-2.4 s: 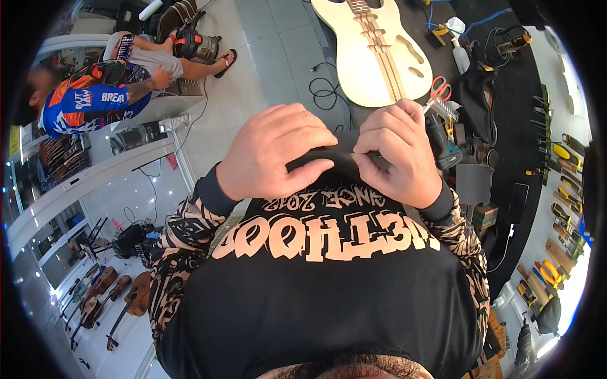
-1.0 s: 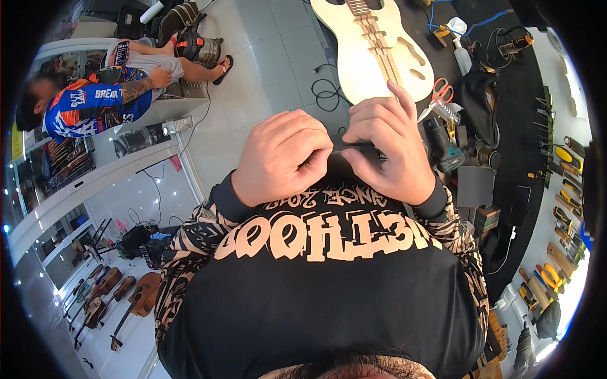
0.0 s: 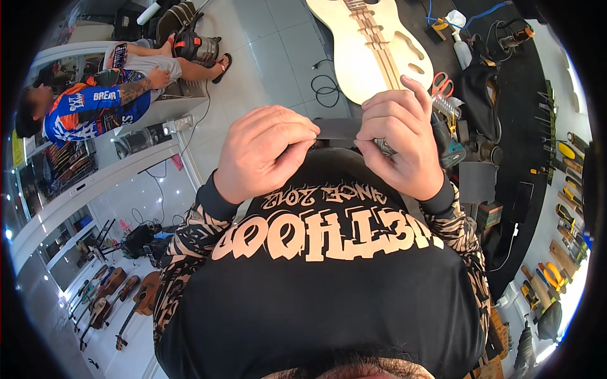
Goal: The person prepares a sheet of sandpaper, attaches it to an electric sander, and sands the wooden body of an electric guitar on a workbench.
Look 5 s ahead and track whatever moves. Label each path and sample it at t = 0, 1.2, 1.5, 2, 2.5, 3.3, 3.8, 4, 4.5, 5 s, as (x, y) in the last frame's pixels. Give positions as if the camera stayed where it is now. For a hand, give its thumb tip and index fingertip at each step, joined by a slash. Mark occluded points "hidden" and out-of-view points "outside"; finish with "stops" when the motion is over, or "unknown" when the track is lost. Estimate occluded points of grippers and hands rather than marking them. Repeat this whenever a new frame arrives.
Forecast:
black sandpaper sheet with tan backing: (337, 130) (318, 140) (333, 128) (338, 123) (338, 121) (370, 113) (326, 90) (348, 72) (354, 78) (345, 107)
left hand: (303, 138)/(309, 134) (309, 139)/(307, 134) (291, 132)/(289, 131) (310, 136)/(308, 132) (307, 129)/(307, 125) (333, 136)/(338, 86) (274, 96)/(324, 87) (293, 110)/(328, 74) (320, 90)/(283, 37) (325, 110)/(289, 41)
right hand: (362, 139)/(366, 138) (331, 140)/(331, 129) (367, 133)/(370, 122) (356, 133)/(362, 124) (366, 129)/(369, 123) (367, 94)/(414, 59) (346, 105)/(364, 78) (372, 78)/(392, 61) (379, 95)/(409, 51) (335, 133)/(352, 66)

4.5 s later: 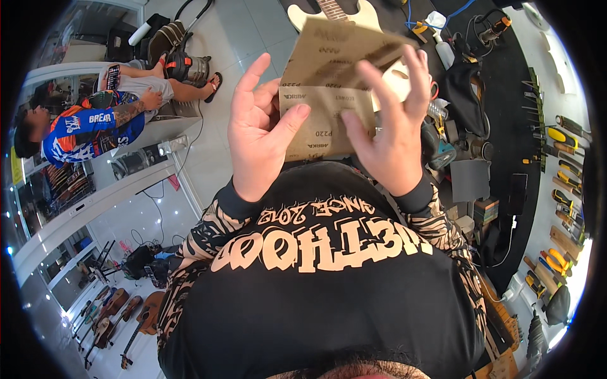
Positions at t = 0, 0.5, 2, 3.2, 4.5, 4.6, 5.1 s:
black sandpaper sheet with tan backing: (332, 90) (326, 119) (331, 133) (328, 146) (338, 145) (329, 142) (307, 146)
left hand: (301, 105)/(264, 56) (308, 123)/(270, 59) (310, 147)/(315, 141) (285, 151)/(285, 144) (303, 156)/(309, 157) (295, 157)/(296, 155) (293, 153)/(295, 147)
right hand: (358, 104)/(381, 58) (319, 144)/(329, 79) (337, 157)/(339, 135) (352, 152)/(360, 142) (370, 143)/(373, 146) (393, 130)/(395, 132) (322, 148)/(322, 139)

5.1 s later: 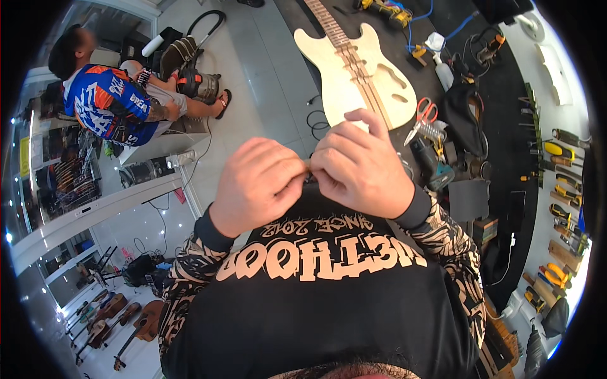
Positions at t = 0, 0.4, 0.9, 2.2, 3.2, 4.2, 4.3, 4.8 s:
black sandpaper sheet with tan backing: (309, 168) (326, 157) (308, 168) (235, 186) (204, 117) (233, 144) (234, 141) (288, 145)
left hand: (296, 174)/(298, 168) (248, 161)/(247, 158) (288, 168)/(287, 163) (228, 184)/(225, 181) (186, 103)/(183, 102) (228, 143)/(225, 143) (228, 139)/(225, 140) (268, 127)/(265, 132)
right hand: (323, 170)/(323, 161) (369, 155)/(370, 153) (336, 169)/(337, 172) (242, 194)/(239, 195) (332, 210)/(333, 213) (236, 152)/(230, 152) (238, 148)/(234, 148) (311, 163)/(310, 167)

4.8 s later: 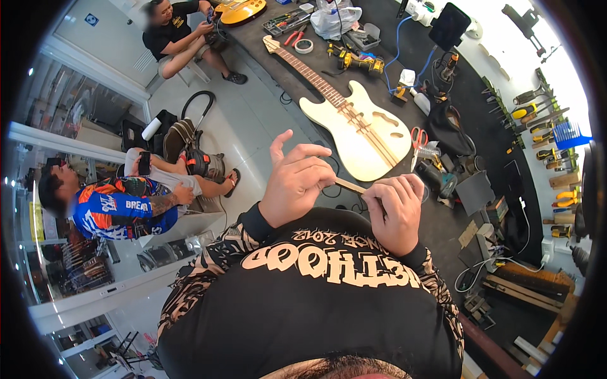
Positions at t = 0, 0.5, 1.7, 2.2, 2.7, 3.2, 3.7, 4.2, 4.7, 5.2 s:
black sandpaper sheet with tan backing: (350, 186) (368, 179) (346, 163) (350, 163) (357, 157) (356, 186) (366, 206) (380, 206) (389, 204) (389, 208)
left hand: (329, 177)/(330, 180) (347, 177)/(349, 168) (311, 174)/(309, 170) (316, 170)/(330, 168) (346, 180)/(346, 169) (347, 180)/(343, 177) (361, 179)/(363, 172) (379, 173)/(376, 173) (356, 168)/(353, 176) (356, 171)/(355, 178)
right hand: (370, 194)/(372, 195) (390, 185)/(393, 183) (374, 168)/(378, 150) (374, 186)/(376, 181) (361, 197)/(351, 172) (366, 195)/(370, 181) (378, 178)/(377, 167) (389, 176)/(395, 173) (402, 173)/(403, 174) (405, 177)/(409, 178)

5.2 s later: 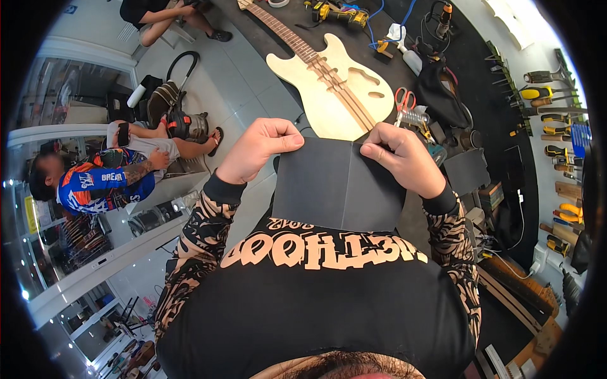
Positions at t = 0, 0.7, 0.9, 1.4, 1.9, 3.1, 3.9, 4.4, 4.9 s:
black sandpaper sheet with tan backing: (339, 185) (332, 167) (331, 167) (253, 127) (400, 159) (413, 181) (402, 155) (394, 153) (404, 157)
black sandpaper half sheet: hidden hidden hidden (433, 156) (457, 150) stops
gray electric palm sander: (387, 167) (387, 167) (387, 167) (387, 167) hidden (368, 191) (365, 181) stops
left hand: (300, 139)/(300, 146) (284, 131)/(294, 140) (280, 139)/(291, 147) (230, 114)/(239, 114) (401, 132)/(395, 137) (345, 216)/(358, 189) (372, 160)/(367, 150) (402, 132)/(408, 129) (393, 162)/(398, 155)
right hand: (362, 148)/(370, 149) (391, 152)/(393, 161) (392, 157)/(396, 171) (450, 155)/(448, 156) (406, 170)/(402, 156) (416, 194)/(418, 188) (407, 168)/(406, 160) (409, 174)/(407, 165) (400, 169)/(400, 163)

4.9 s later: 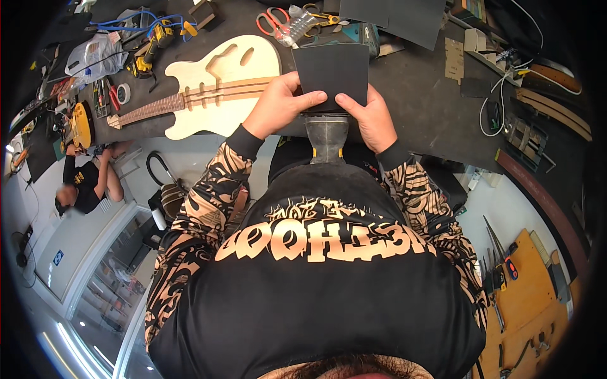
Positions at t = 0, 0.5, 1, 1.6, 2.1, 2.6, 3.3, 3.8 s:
black sandpaper sheet with tan backing: (332, 76) (324, 85) (325, 88) (325, 87) (325, 89) (322, 87) (325, 80) (322, 79)
left hand: (324, 98)/(326, 79) (312, 98)/(313, 87) (311, 100)/(311, 89) (310, 100)/(308, 93) (312, 101)/(309, 93) (310, 101)/(306, 97) (317, 101)/(315, 79) (315, 101)/(315, 79)
right hand: (339, 93)/(338, 80) (349, 104)/(353, 102) (351, 104)/(359, 100) (355, 115)/(354, 107) (355, 112)/(352, 104) (350, 106)/(352, 96) (347, 100)/(358, 98) (345, 101)/(358, 99)

